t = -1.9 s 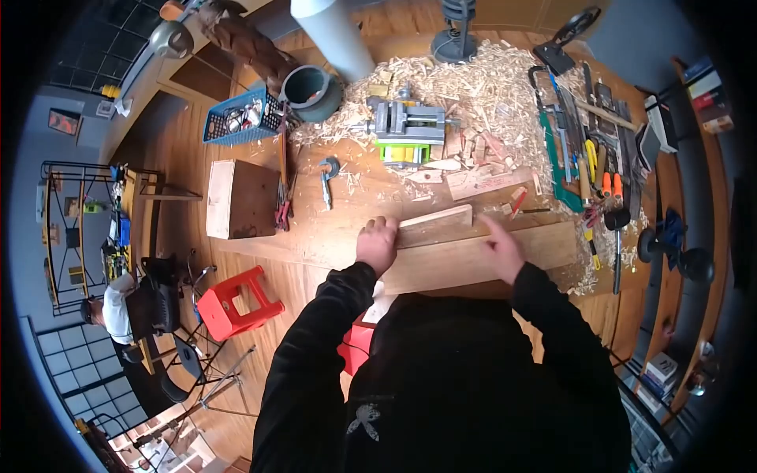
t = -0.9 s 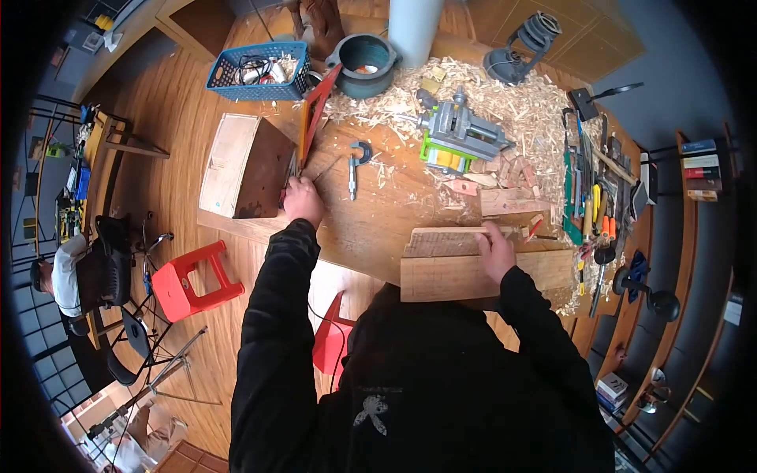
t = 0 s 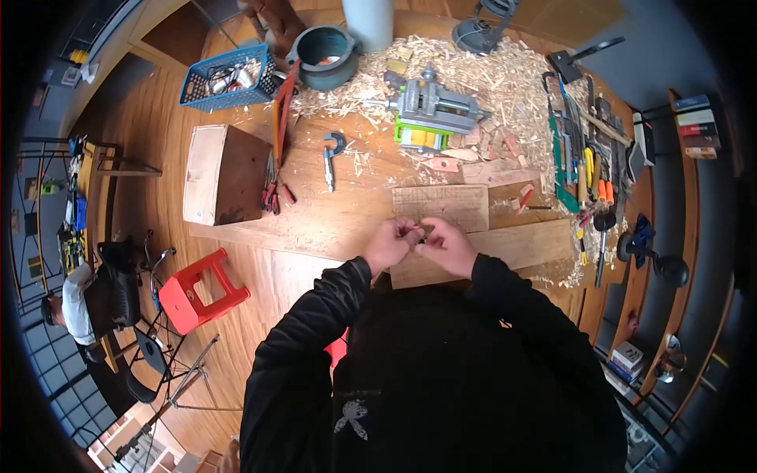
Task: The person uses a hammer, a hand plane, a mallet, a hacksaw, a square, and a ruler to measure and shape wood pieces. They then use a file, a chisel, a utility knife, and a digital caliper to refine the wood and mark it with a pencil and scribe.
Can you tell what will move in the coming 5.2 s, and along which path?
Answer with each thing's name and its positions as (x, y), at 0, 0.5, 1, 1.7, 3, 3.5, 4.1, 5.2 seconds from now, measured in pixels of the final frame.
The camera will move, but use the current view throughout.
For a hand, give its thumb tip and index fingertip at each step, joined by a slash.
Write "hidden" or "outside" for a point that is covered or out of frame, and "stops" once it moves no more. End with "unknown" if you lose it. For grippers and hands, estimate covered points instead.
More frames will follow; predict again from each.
short wooden board with pencil grid: (440, 208) (454, 211) (451, 209) (454, 213) (459, 212) (458, 208) (449, 201) (441, 201)
red-handled needle file: (420, 231) (467, 229) (467, 235) (463, 237) (467, 240) (474, 231) (559, 256) (583, 218)
left hand: (419, 233)/(419, 233) (431, 225)/(426, 202) (412, 225)/(413, 189) (414, 227)/(414, 204) (418, 226)/(418, 208) (419, 224)/(418, 207) (414, 219)/(412, 193) (316, 198)/(304, 192)
right hand: (425, 242)/(426, 222) (459, 251)/(459, 250) (465, 252)/(465, 254) (458, 248)/(460, 248) (460, 251)/(461, 253) (461, 249)/(464, 244) (544, 256)/(542, 255) (578, 227)/(577, 228)

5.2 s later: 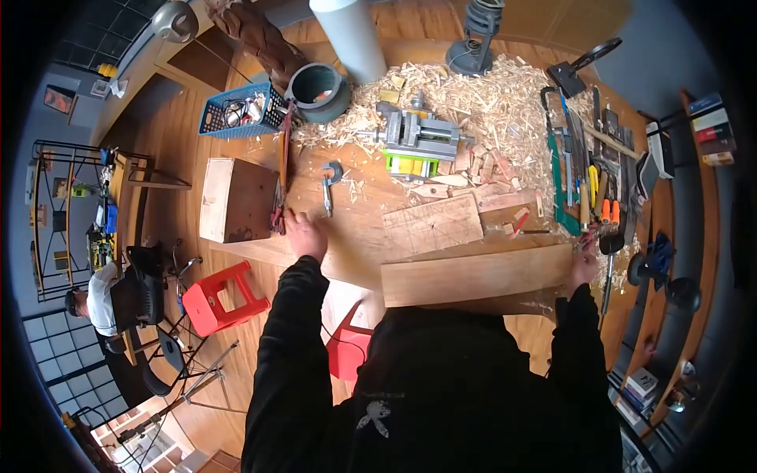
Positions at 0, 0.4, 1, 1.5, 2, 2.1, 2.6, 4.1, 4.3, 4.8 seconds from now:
red-handled needle file: hidden hidden hidden hidden (277, 197) (277, 194) (281, 195) (445, 280) (448, 272) (442, 265)
left hand: (314, 223)/(304, 217) (303, 216)/(294, 210) (338, 218)/(334, 221) (313, 216)/(308, 215) (289, 217)/(284, 210) (286, 214)/(283, 208) (289, 213)/(282, 204) (407, 246)/(404, 215) (405, 248)/(403, 211) (409, 248)/(405, 218)
right hand: (582, 250)/(582, 251) (538, 260)/(536, 258) (509, 270)/(508, 269) (504, 273)/(503, 272) (497, 276)/(497, 275) (495, 277)/(495, 276) (486, 281)/(487, 280) (445, 265)/(442, 274) (445, 268)/(441, 278) (440, 269)/(438, 274)

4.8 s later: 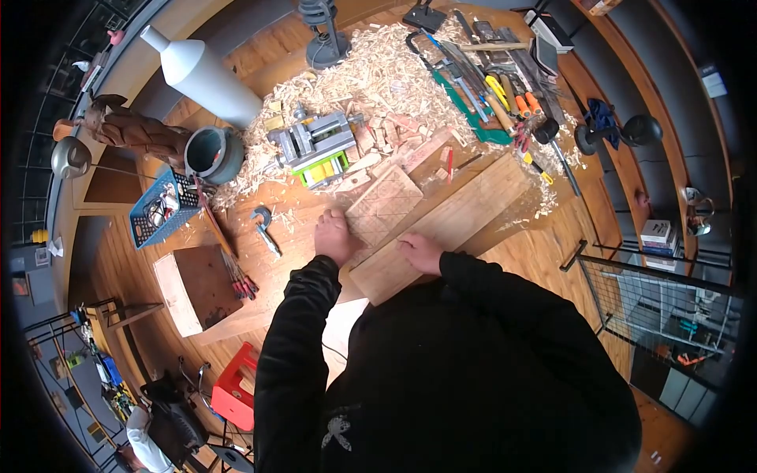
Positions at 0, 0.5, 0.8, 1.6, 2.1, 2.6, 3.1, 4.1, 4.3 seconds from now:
short wooden board with pencil grid: (378, 210) (393, 216) (398, 217) stops
left hand: (361, 243)/(341, 218) (366, 244)/(355, 230) (365, 242)/(357, 231) stops

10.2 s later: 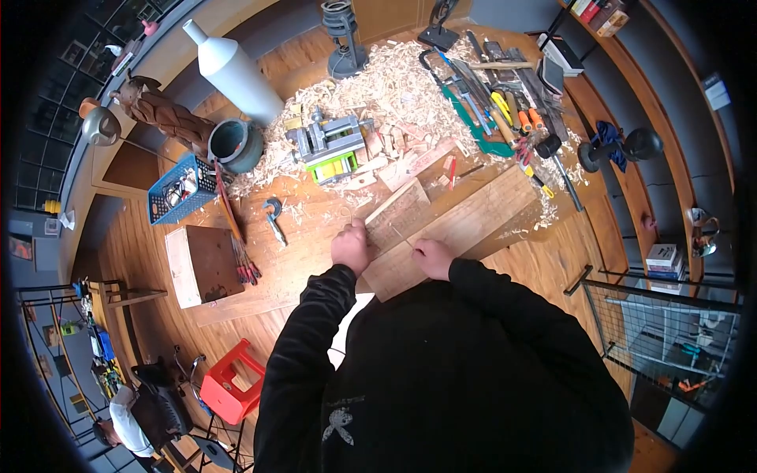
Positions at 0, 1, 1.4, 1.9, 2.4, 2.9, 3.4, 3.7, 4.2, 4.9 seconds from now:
red-handled needle file: (408, 242) (401, 237) (399, 238) (390, 241) stops
left hand: (369, 245)/(359, 231) (364, 236)/(356, 224) (362, 237)/(355, 225) (353, 237)/(346, 226) (348, 234)/(346, 229) (348, 236)/(345, 229) (352, 242)/(347, 234) stops
right hand: (413, 252)/(418, 255) (402, 243)/(406, 244) (399, 243)/(403, 244) (389, 245)/(395, 247) stops

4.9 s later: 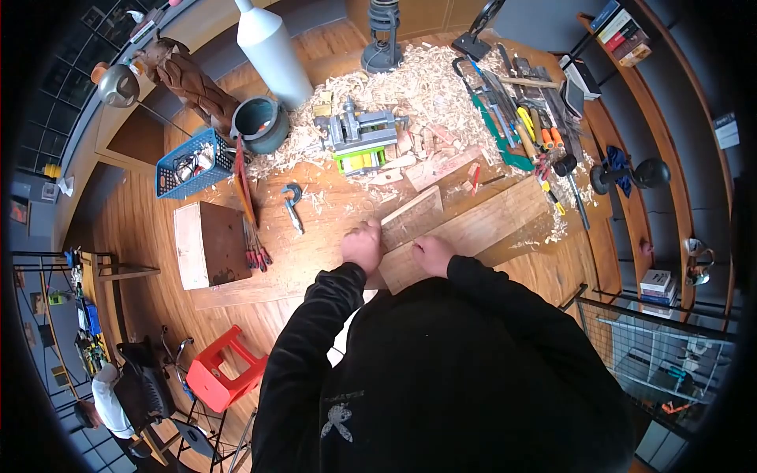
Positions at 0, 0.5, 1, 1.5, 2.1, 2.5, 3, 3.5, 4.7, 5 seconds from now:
short wooden board with pencil grid: (409, 219) (409, 219) (409, 219) (413, 225) (414, 226) (409, 222) (416, 211) (439, 210) (404, 216) (398, 219)
red-handled needle file: (414, 244) (415, 243) (411, 241) (415, 249) (417, 250) (423, 260) (495, 234) (527, 208) hidden hidden
left hand: (374, 240)/(371, 232) (377, 244)/(370, 231) (377, 244)/(370, 231) (380, 244)/(375, 233) (378, 246)/(375, 233) (380, 246)/(372, 232) (397, 231)/(380, 233) (421, 212)/(404, 224) (381, 217)/(365, 220) (351, 229)/(341, 235)
right hand: (415, 248)/(418, 251) (416, 248)/(420, 250) (413, 246)/(416, 247) (412, 252)/(417, 253) (414, 256)/(419, 258) (424, 266)/(427, 267) (491, 236)/(494, 237) (523, 209)/(522, 212) (514, 211)/(513, 209) (485, 221)/(483, 220)

